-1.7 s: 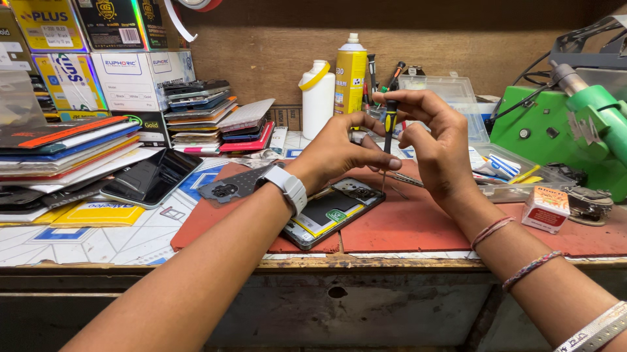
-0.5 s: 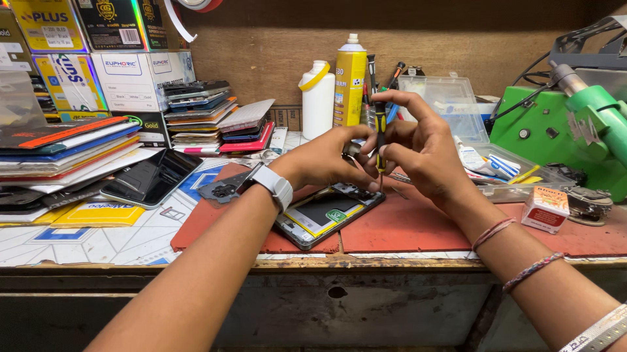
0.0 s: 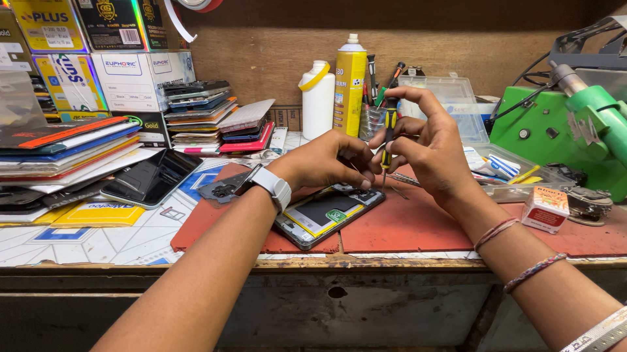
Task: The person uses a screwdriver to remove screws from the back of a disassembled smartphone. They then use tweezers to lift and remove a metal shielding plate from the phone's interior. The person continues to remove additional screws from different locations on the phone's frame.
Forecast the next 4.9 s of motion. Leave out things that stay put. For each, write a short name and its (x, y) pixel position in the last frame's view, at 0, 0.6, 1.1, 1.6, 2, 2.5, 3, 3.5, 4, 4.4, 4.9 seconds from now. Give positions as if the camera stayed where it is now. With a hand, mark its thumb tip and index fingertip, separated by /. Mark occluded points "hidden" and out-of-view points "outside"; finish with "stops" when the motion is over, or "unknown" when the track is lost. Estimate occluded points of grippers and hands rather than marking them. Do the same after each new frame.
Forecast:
black and yellow precision screwdriver: (388, 140) (399, 125) (399, 124) (406, 122) (390, 125) (386, 134) (381, 137) (377, 141) stops
left hand: (366, 188)/(374, 174) (374, 180)/(373, 179) (267, 160)/(262, 155) (264, 171)/(263, 165) (292, 136)/(289, 134) (369, 140)/(372, 138) (363, 145)/(369, 141) (374, 151)/(388, 151) (362, 145)/(370, 145) (358, 137)/(364, 139) (371, 157)/(376, 160)
right hand: (392, 145)/(388, 93) (401, 133)/(413, 80) (398, 135)/(409, 86) (408, 125)/(427, 80) (394, 126)/(398, 81) (387, 138)/(390, 92) (384, 140)/(383, 97) (382, 137)/(374, 98) (382, 137)/(377, 97) (378, 140)/(375, 98) (391, 127)/(372, 101)

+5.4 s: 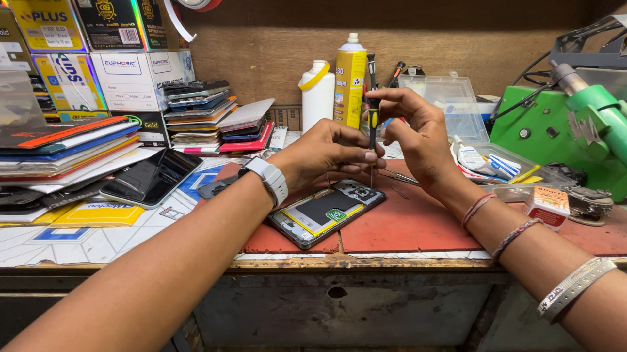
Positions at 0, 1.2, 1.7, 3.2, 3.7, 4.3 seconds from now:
left hand: (369, 155)/(373, 156) (385, 152)/(385, 150) (383, 150)/(382, 151) (386, 156)/(381, 143) (386, 156)/(368, 156) (380, 160)/(369, 158)

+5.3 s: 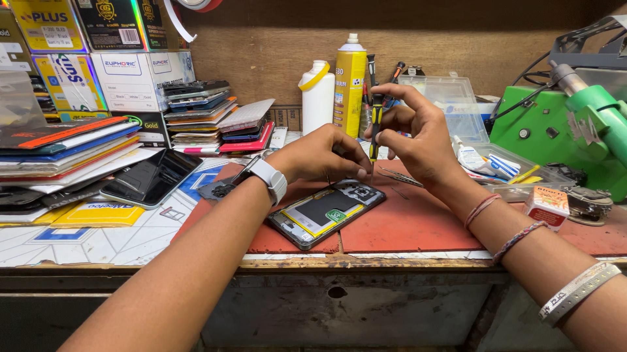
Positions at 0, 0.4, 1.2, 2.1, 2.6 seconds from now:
right hand: (381, 137)/(373, 93) (377, 140)/(371, 95) (368, 134)/(368, 96) (373, 134)/(370, 95) (370, 139)/(368, 95)

